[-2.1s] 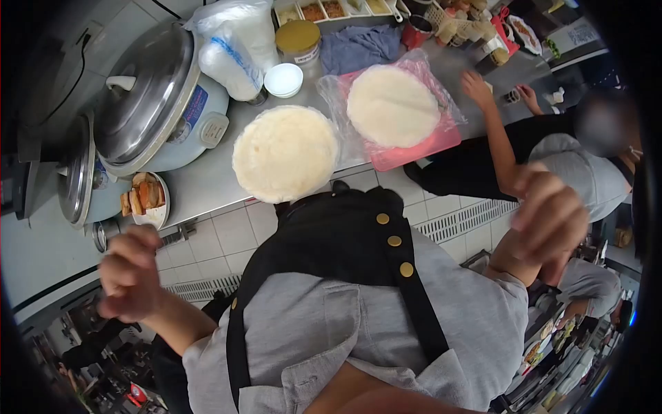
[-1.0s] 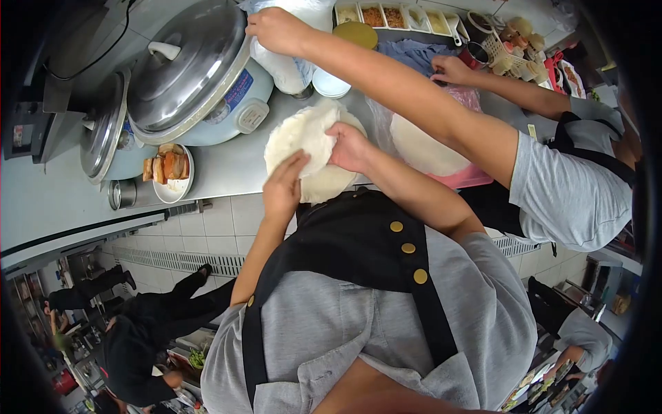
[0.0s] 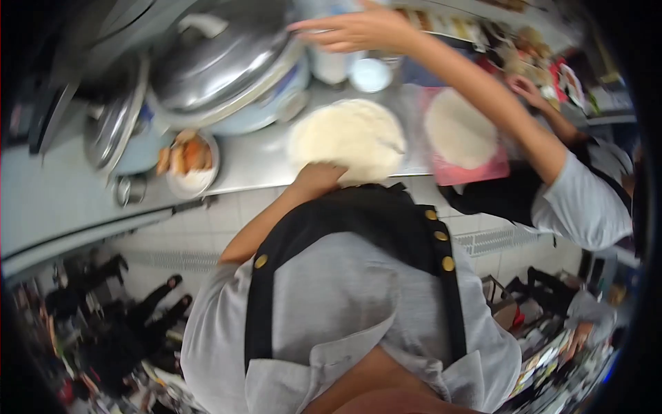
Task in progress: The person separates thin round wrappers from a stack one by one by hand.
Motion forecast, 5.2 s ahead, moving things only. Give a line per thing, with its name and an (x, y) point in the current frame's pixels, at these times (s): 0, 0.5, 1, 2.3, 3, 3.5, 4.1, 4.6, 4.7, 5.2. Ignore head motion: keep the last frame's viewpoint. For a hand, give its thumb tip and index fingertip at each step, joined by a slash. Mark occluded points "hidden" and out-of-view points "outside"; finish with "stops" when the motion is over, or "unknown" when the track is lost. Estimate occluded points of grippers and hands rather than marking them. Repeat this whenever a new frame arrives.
stack of thin round wrappers: (339, 143) (338, 150) (338, 150) (350, 142) (353, 141) (352, 140) (351, 142) (351, 143) (350, 142) (350, 152)
left hand: (337, 188)/(345, 169) (232, 234)/(238, 234) (243, 223)/(244, 220) (365, 158)/(363, 159) (380, 169)/(373, 160) (376, 160)/(374, 163) (370, 159)/(372, 164) (372, 175)/(370, 170) (370, 178)/(368, 172) (317, 148)/(303, 144)
right hand: (432, 150)/(441, 156) (292, 141)/(301, 136) (339, 257)/(344, 254) (378, 157)/(372, 153) (384, 160)/(383, 154) (377, 166)/(378, 155) (376, 169)/(377, 157) (374, 164)/(375, 159) (374, 163)/(376, 158) (385, 150)/(389, 144)

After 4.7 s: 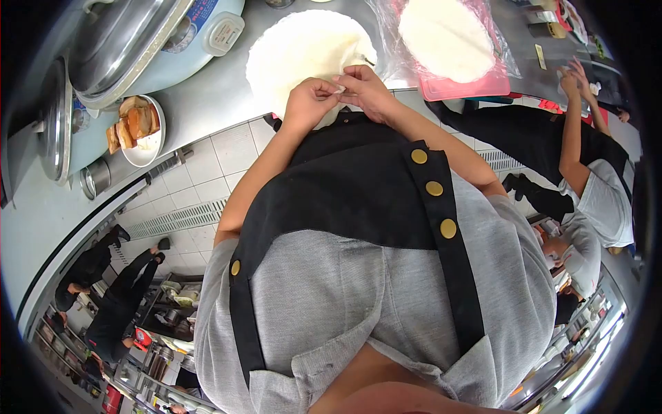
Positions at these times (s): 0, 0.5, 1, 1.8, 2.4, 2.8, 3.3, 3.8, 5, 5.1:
stack of thin round wrappers: (305, 57) (312, 69) (276, 77) (276, 68) (266, 63) stops
thin round wrapper: hidden hidden hidden (306, 75) (310, 82) (320, 83) (321, 89) (320, 93) (309, 84) (309, 83)
left hand: (337, 95)/(334, 89) (268, 72)/(253, 72) (235, 85)/(226, 82) (331, 91)/(317, 77) (309, 71)/(310, 75) (318, 80)/(313, 83) (304, 84)/(304, 80) (315, 90)/(314, 79) (310, 82)/(321, 77) (301, 78)/(315, 71)
right hand: (337, 77)/(342, 72) (354, 61)/(360, 54) (318, 66)/(318, 59) (328, 79)/(325, 83) (332, 78)/(327, 80) (332, 77)/(331, 87) (338, 87)/(343, 93) (334, 83)/(336, 86) (326, 75)/(327, 79) (328, 78)/(330, 83)

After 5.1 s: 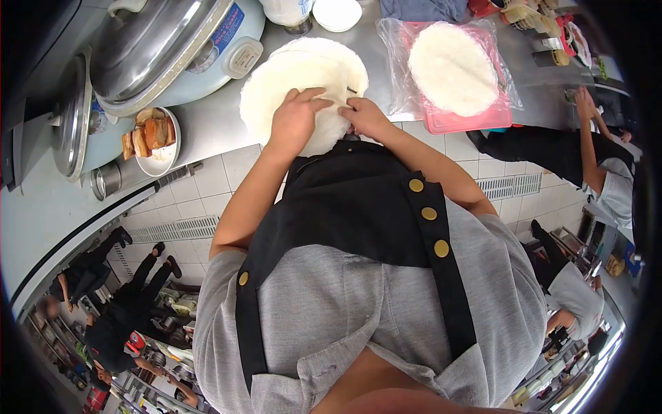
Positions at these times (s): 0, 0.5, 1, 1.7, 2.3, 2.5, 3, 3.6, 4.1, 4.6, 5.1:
thin round wrapper: (321, 114) (318, 117) (323, 117) (320, 112) (288, 58) (285, 67) (322, 102) (328, 102) (325, 88) (291, 109) (325, 111)
left hand: (314, 109)/(328, 104) (317, 109)/(324, 104) (320, 107)/(326, 103) (317, 102)/(327, 97) (300, 87)/(311, 76) (314, 97)/(319, 90) (320, 96)/(323, 93) (330, 100)/(332, 96) (323, 99)/(325, 75) (256, 89)/(258, 84) (324, 96)/(323, 89)
right hand: (339, 109)/(341, 114) (338, 115)/(344, 122) (340, 113)/(345, 117) (344, 102)/(347, 104) (296, 96)/(284, 93) (310, 101)/(306, 96) (347, 117)/(350, 123) (343, 96)/(343, 98) (326, 93)/(326, 54) (276, 93)/(276, 88) (327, 99)/(326, 100)

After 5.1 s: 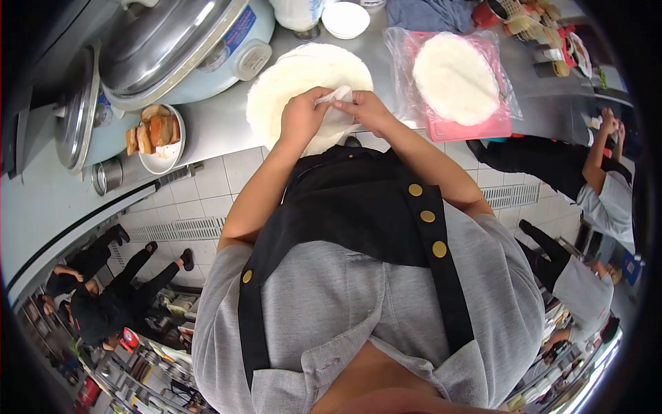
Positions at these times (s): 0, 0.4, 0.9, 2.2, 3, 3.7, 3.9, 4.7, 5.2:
left hand: (330, 101)/(330, 94) (322, 95)/(322, 96) (335, 97)/(325, 92) (332, 109)/(328, 108) (344, 100)/(337, 98) (347, 114)/(333, 95) (342, 109)/(325, 97) (339, 101)/(334, 96) (334, 100)/(330, 87)
right hand: (333, 105)/(332, 105) (346, 109)/(347, 110) (339, 115)/(341, 113) (351, 106)/(350, 98) (349, 109)/(347, 105) (342, 116)/(341, 111) (347, 112)/(350, 111) (343, 108)/(346, 100) (347, 98)/(346, 92)

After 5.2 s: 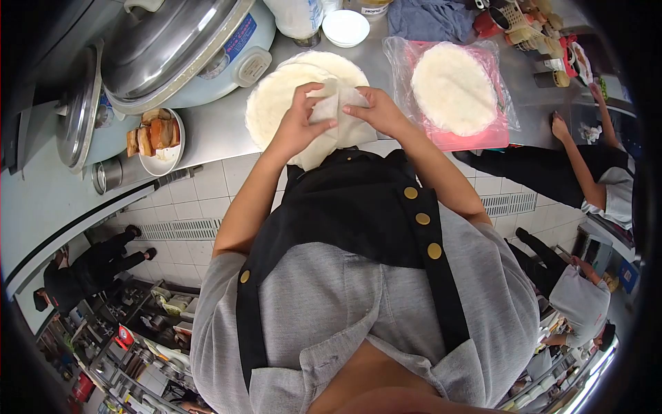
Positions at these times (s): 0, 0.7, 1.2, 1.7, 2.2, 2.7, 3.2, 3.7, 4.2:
thin round wrapper: (337, 122) (358, 113) (436, 110) (454, 91) stops
thin round wrapper: hidden (309, 107) (290, 111) (316, 104) (318, 117) (320, 129) (322, 141) (322, 141) (287, 116)
left hand: (331, 111)/(328, 98) (286, 105)/(288, 81) (267, 121)/(261, 103) (322, 105)/(319, 88) (423, 150)/(433, 143) (365, 279)/(376, 281) (389, 266)/(406, 260) (348, 199)/(353, 194) (270, 137)/(255, 108)
right hand: (344, 109)/(343, 102) (388, 97)/(392, 94) (467, 93)/(455, 95) (489, 120)/(484, 115) (414, 232)/(421, 235) (265, 265)/(261, 264) (351, 302)/(350, 302) (407, 225)/(406, 226) (346, 106)/(357, 98)

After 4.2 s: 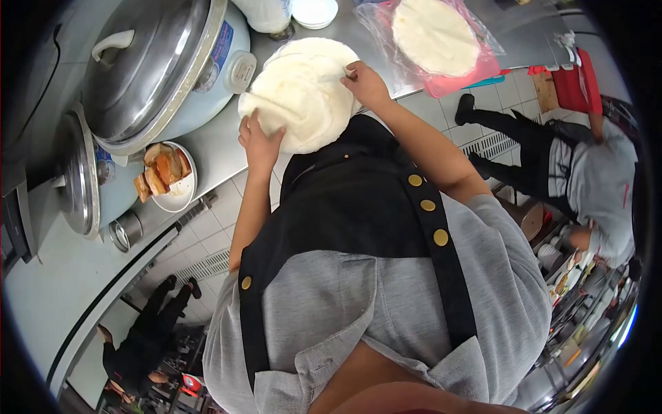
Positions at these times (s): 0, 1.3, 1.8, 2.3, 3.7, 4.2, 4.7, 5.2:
thin round wrapper: (292, 107) (318, 90) (322, 93) (324, 94) (322, 83) (327, 85) (323, 90) (326, 93)
left hand: (280, 133)/(257, 111) (335, 118)/(334, 110) (319, 91)/(315, 87) (334, 82)/(329, 84) (328, 80)/(326, 82) (327, 73)/(319, 80) (321, 83)/(308, 77) (329, 91)/(315, 77)
right hand: (343, 81)/(350, 71) (358, 74)/(352, 73) (351, 82)/(344, 76) (341, 89)/(335, 76) (340, 78)/(340, 78) (344, 72)/(346, 75) (334, 75)/(343, 87) (332, 91)/(337, 94)

